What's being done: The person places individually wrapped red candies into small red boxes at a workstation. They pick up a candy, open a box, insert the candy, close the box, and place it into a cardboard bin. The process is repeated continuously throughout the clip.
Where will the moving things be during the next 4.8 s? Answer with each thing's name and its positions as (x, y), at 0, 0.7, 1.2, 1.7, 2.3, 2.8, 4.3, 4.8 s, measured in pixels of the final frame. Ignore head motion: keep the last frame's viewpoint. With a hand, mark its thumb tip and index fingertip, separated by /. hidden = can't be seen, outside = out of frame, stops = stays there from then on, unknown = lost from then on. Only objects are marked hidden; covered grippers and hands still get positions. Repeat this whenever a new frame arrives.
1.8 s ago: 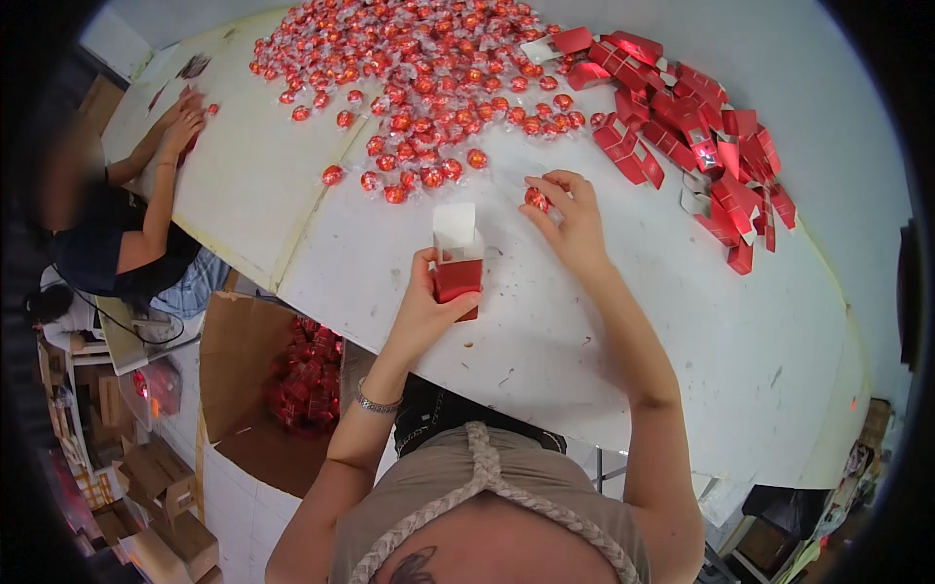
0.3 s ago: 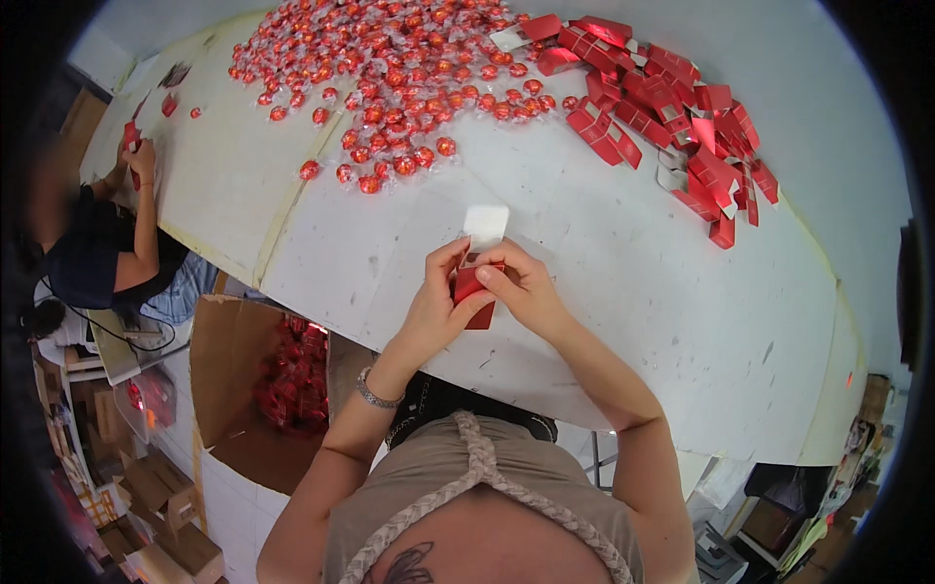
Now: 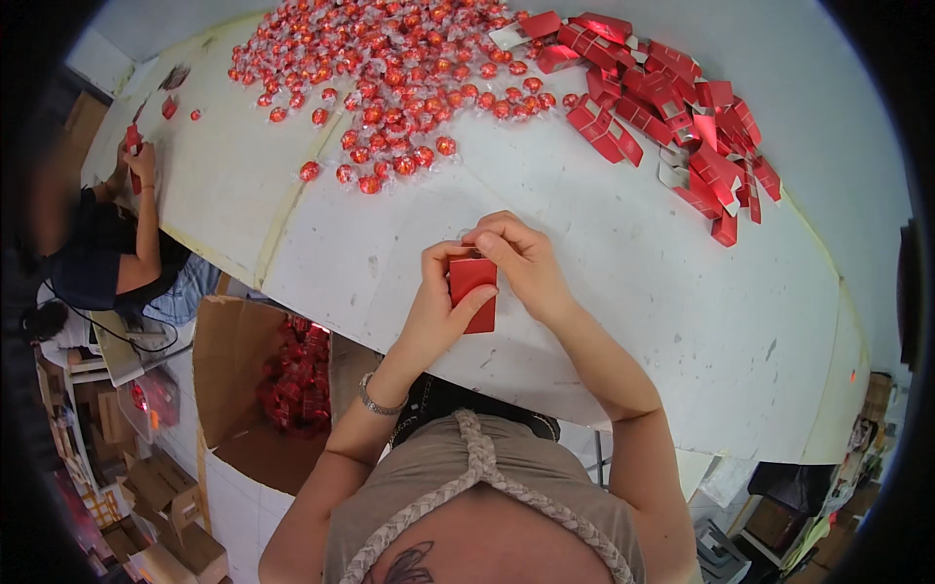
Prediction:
small red box: (472, 292) (381, 299) hidden hidden hidden hidden hidden hidden
small red box: (593, 131) (593, 131) (381, 269) (444, 257) (471, 272) (482, 291) hidden hidden
small red box: hidden hidden hidden hidden hidden hidden (649, 266) (349, 279)
red wrapped candy: (446, 146) (446, 146) (436, 145) (445, 201) (445, 201) (445, 201) (445, 201) hidden
red wrapped candy: (424, 155) (424, 155) (416, 156) (452, 229) hidden hidden hidden hidden
left hand: (488, 286)/(460, 247) (393, 309)/(372, 278) (392, 284)/(376, 243) (462, 279)/(447, 250) (485, 278)/(452, 214) (484, 285)/(468, 244) (450, 323)/(432, 272) (361, 272)/(328, 240)
right hand: (474, 250)/(471, 238) (526, 202)/(527, 177) (417, 188)/(423, 174) (456, 233)/(459, 214) (464, 261)/(483, 242) (477, 254)/(477, 245) (638, 215)/(644, 192) (513, 115)/(516, 105)

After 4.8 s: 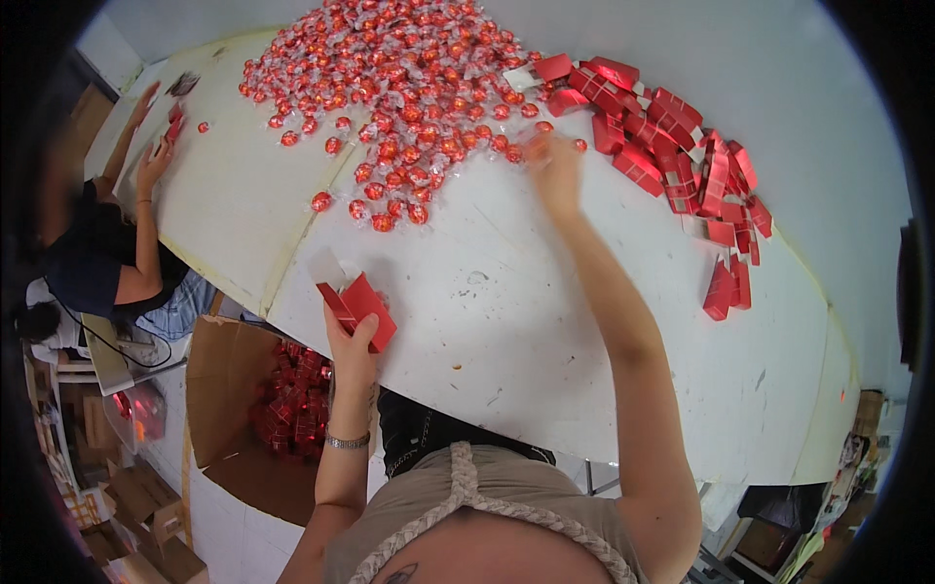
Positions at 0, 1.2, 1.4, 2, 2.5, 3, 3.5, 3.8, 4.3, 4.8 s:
small red box: (362, 311) (394, 337) (391, 356) (422, 367) (494, 343) (493, 334) (484, 328) (495, 338) (505, 355) (455, 357)
red wrapped candy: hidden (483, 428) (463, 435) (506, 317) (513, 316) hidden hidden hidden hidden hidden
red wrapped candy: hidden hidden hidden hidden hidden (510, 288) (493, 321) hidden hidden hidden
handful of red wrapped candies: (541, 146) (493, 239) stops
left hand: (376, 306)/(343, 270) (403, 333)/(342, 309) (400, 357)/(340, 332) (435, 370)/(413, 336) (509, 363)/(481, 307) (506, 355)/(472, 285) (499, 345)/(461, 274) (509, 342)/(485, 283) (518, 356)/(485, 309) (455, 362)/(452, 335)
right hand: (531, 158)/(534, 148) (487, 387)/(483, 361) (468, 447)/(459, 423) (478, 335)/(489, 314) (506, 325)/(512, 301) (505, 340)/(512, 310) (494, 350)/(499, 328) (505, 328)/(509, 299) (522, 322)/(513, 308) (597, 322)/(603, 313)

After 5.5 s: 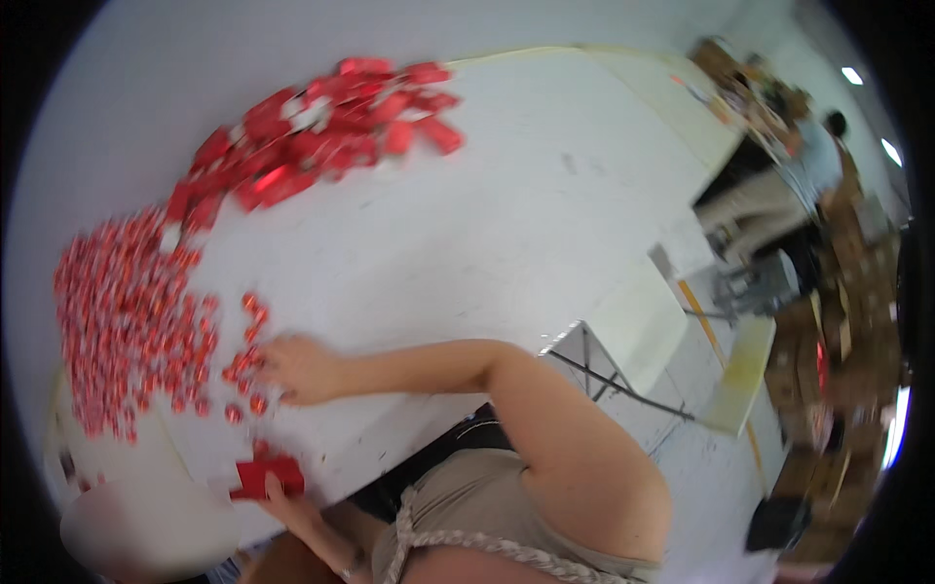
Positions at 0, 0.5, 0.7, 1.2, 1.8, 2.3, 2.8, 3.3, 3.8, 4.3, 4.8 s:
small red box: (272, 476) (298, 431) (307, 428) (322, 429) (323, 411) (315, 432) (302, 439) (259, 542) hidden hidden hidden
small red box: hidden (287, 187) (287, 187) (287, 187) (287, 187) (287, 187) (287, 187) (287, 187) (296, 395) (312, 465) (309, 413)
red wrapped candy: hidden hidden hidden (289, 408) (314, 418) hidden hidden hidden hidden hidden hidden
red wrapped candy: hidden hidden hidden hidden hidden hidden hidden hidden (256, 416) (265, 402) (276, 393)
left hand: (272, 472)/(257, 450) (303, 426)/(269, 405) (311, 419)/(278, 399) (313, 406)/(286, 390) (334, 425)/(281, 406) (284, 417)/(274, 399) (284, 432)/(252, 415) (279, 536)/(257, 537) (300, 449)/(265, 431) (301, 464)/(274, 458) (323, 417)/(284, 412)
right hand: (286, 400)/(262, 373) (288, 421)/(277, 404) (284, 424)/(272, 386) (302, 409)/(296, 393) (345, 414)/(325, 398) (285, 405)/(279, 390) (284, 411)/(281, 410) (319, 306)/(310, 285) (313, 380)/(287, 360) (268, 437)/(254, 419) (276, 414)/(264, 393)

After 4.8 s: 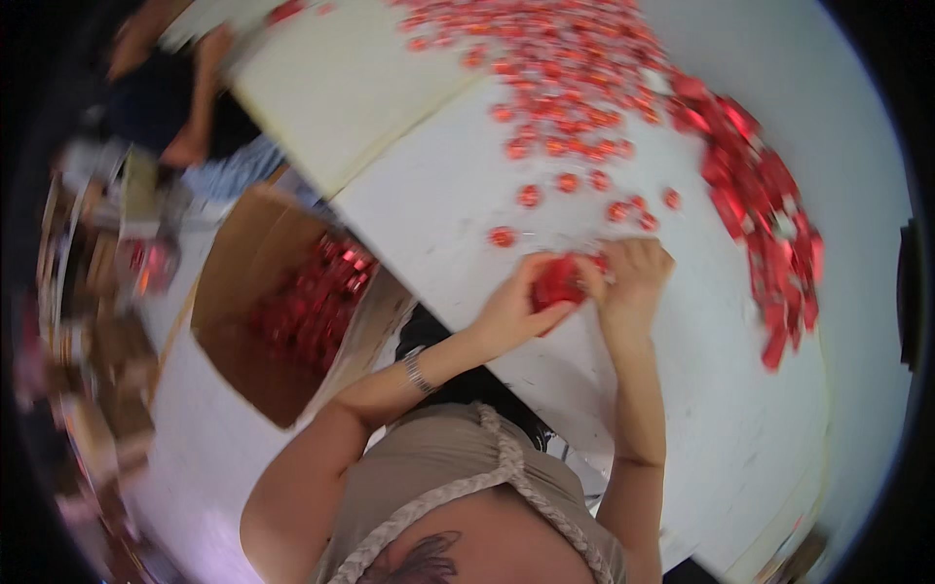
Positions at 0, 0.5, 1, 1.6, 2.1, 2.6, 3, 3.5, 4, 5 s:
small red box: (555, 288) (572, 281) (572, 300) (535, 301) (290, 292) hidden hidden hidden hidden hidden
small red box: hidden hidden hidden hidden (755, 238) (433, 260) (501, 269) (564, 274) (575, 279) (557, 293)
red wrapped candy: (501, 237) (501, 237) (501, 237) (501, 237) (501, 237) (508, 237) (566, 251) hidden hidden hidden
left hand: (564, 310)/(556, 260) (571, 306)/(570, 246) (578, 291)/(564, 259) (542, 297)/(541, 261) (366, 272)/(350, 232) (441, 287)/(450, 256) (516, 294)/(500, 255) (573, 297)/(551, 252) (587, 284)/(591, 231) (565, 289)/(561, 238)
right hand: (570, 264)/(594, 250) (581, 284)/(591, 265) (599, 266)/(597, 249) (561, 277)/(547, 264) (724, 232)/(747, 220) (514, 238)/(522, 207) (539, 249)/(557, 236) (565, 255)/(587, 244) (596, 252)/(603, 228) (580, 260)/(569, 249)

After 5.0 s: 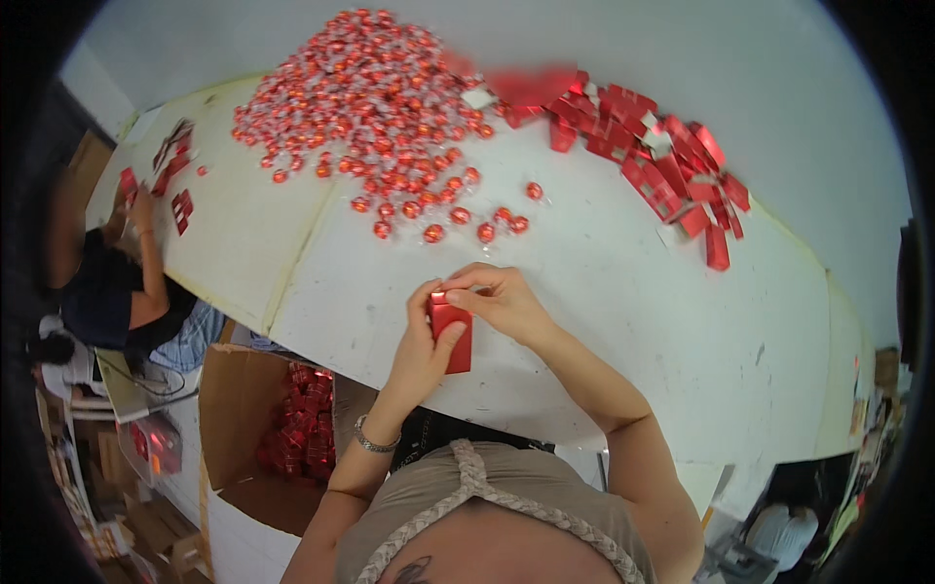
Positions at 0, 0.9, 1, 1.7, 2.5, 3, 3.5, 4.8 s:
small red box: (562, 131) (415, 274) (415, 280) (463, 304) (469, 330) (440, 341) hidden hidden
small red box: hidden (522, 134) (522, 134) (522, 134) (522, 134) (522, 134) (499, 136) (440, 302)
red wrapped candy: (519, 225) hidden hidden (478, 270) hidden hidden hidden hidden
left hand: (457, 325)/(435, 286) (435, 282)/(426, 264) (438, 286)/(423, 266) (484, 325)/(458, 283) (483, 325)/(453, 289) (447, 336)/(421, 300) (368, 332)/(333, 296) (468, 316)/(444, 286)
right hand: (452, 296)/(443, 292) (491, 265)/(481, 243) (501, 242)/(492, 218) (455, 281)/(470, 266) (474, 290)/(468, 284) (454, 308)/(441, 309) (511, 160)/(513, 144) (453, 267)/(454, 248)

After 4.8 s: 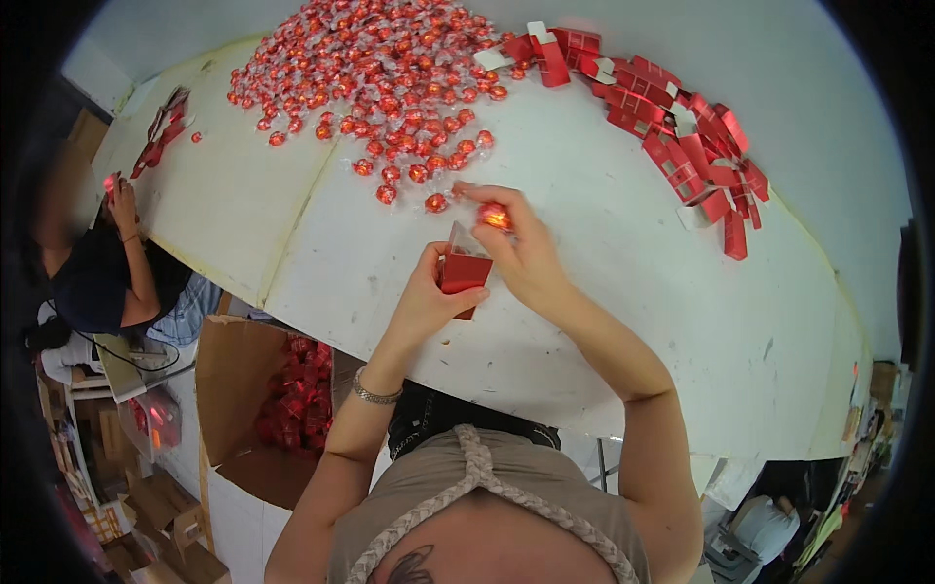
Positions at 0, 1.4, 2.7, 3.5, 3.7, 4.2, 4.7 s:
small red box: (465, 279) (480, 322) (247, 378) hidden hidden hidden hidden
small red box: hidden hidden hidden (506, 194) (506, 194) (376, 281) (398, 279)
pile of empty red boxes: (665, 117) (665, 117) (665, 117) (608, 131) (584, 126) (571, 121) (571, 121)
red wrapped candy: hidden hidden hidden (452, 195) (452, 195) (452, 195) (409, 220)
left hand: (483, 289)/(458, 255) (494, 320)/(459, 259) (246, 369)/(216, 372) (344, 316)/(310, 291) (452, 275)/(425, 217) (391, 301)/(362, 279) (416, 282)/(395, 251)
right hand: (473, 237)/(474, 215) (493, 296)/(495, 263) (784, 250)/(781, 247) (696, 141)/(700, 135) (688, 151)/(689, 145) (451, 204)/(460, 180) (428, 228)/(407, 197)

